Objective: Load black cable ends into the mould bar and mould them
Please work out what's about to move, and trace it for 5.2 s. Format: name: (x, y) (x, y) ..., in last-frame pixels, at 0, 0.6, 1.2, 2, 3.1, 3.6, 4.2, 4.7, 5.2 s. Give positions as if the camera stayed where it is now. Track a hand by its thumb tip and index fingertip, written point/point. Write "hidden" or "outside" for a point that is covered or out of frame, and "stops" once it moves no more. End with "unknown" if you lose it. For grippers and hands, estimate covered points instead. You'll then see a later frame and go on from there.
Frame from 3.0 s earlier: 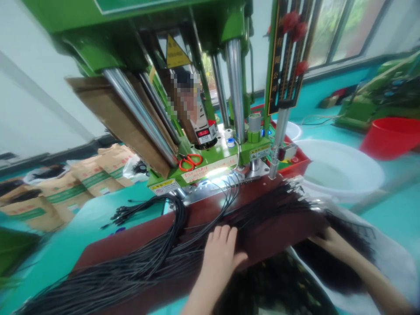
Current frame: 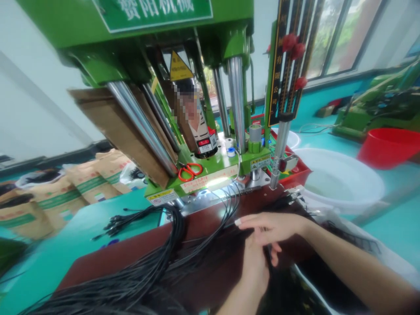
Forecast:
bunch of black cables: (267, 255) (251, 241) (267, 247) (270, 253) (265, 261) (267, 263) (268, 264) (266, 267) (263, 266)
metal mould bar: hidden hidden (271, 206) (270, 207) (267, 210) (262, 214) (262, 216) (258, 220) (259, 221)
left hand: (258, 223)/(275, 237) (255, 224)/(255, 232) (280, 228)/(277, 238) (276, 224)/(274, 235) (264, 219)/(263, 228) (267, 221)/(265, 232) (260, 220)/(257, 230) (256, 221)/(256, 231) (245, 221)/(247, 233)
right hand: (257, 240)/(238, 228) (255, 194)/(248, 193) (282, 216)/(274, 218) (283, 222)/(274, 212) (280, 221)/(272, 213) (277, 226)/(268, 216) (276, 226)/(267, 218) (275, 233)/(264, 220) (275, 229)/(266, 220)

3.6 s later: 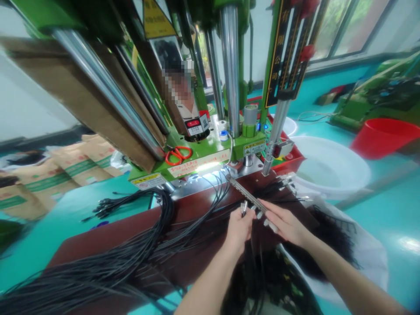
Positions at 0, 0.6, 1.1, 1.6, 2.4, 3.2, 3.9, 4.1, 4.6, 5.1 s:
bunch of black cables: (253, 245) (254, 246) (252, 248) (249, 247) hidden (245, 249) (256, 229) (243, 217) (233, 212) (236, 212)
metal mould bar: (253, 199) (252, 201) (248, 205) (249, 206) (249, 206) (244, 211) (253, 195) (234, 188) (220, 190) (221, 190)
left hand: (256, 206)/(254, 216) (249, 205)/(247, 214) (246, 206)/(245, 215) (235, 206)/(236, 217) unknown
right hand: (266, 211)/(258, 201) (265, 211)/(258, 203) (263, 217)/(254, 205) (264, 214)/(256, 205) (266, 216)/(256, 207) (265, 222)/(253, 210) (275, 199)/(269, 195) (250, 184)/(246, 187) (239, 181)/(234, 179) (241, 176)/(238, 177)

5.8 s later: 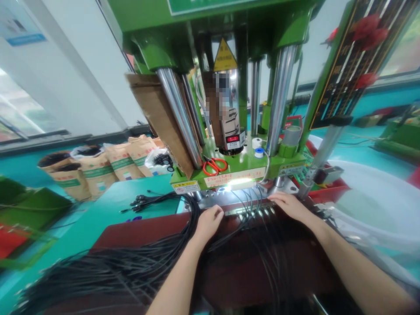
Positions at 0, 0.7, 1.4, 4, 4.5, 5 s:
bunch of black cables: (239, 227) (239, 227) (239, 227) (243, 193) (238, 188) (252, 208)
left hand: (221, 213)/(222, 216) (221, 213)/(222, 216) (221, 213)/(222, 216) (240, 184)/(243, 184) (239, 182)/(240, 179) (256, 190)/(261, 196)
right hand: (274, 198)/(267, 200) (274, 198)/(268, 201) (275, 199)/(268, 201) (254, 171)/(255, 171) unknown

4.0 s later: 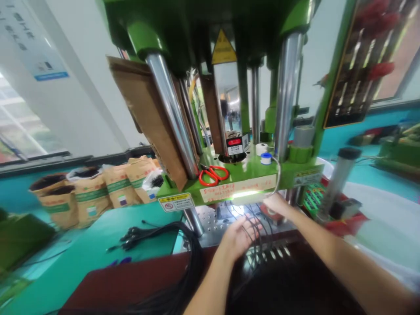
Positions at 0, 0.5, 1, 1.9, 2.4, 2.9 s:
metal mould bar: hidden hidden hidden (245, 231) (256, 227) (258, 230)
bunch of black cables: (251, 232) (250, 226) (268, 252) outside outside hidden
left hand: (246, 217)/(249, 216) (245, 215)/(245, 210) (267, 228)/(273, 235) outside outside unknown

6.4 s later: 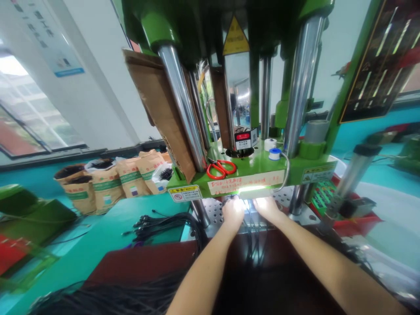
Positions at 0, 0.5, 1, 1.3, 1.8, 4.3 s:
left hand: (240, 203)/(239, 202) (244, 202)/(243, 199) (247, 199)/(247, 202) (245, 197)/(244, 195) (248, 199)/(246, 196) unknown
right hand: (255, 199)/(254, 199) (246, 195)/(250, 195) (243, 197)/(246, 195) (248, 196)/(248, 198) (248, 199)/(246, 196) unknown

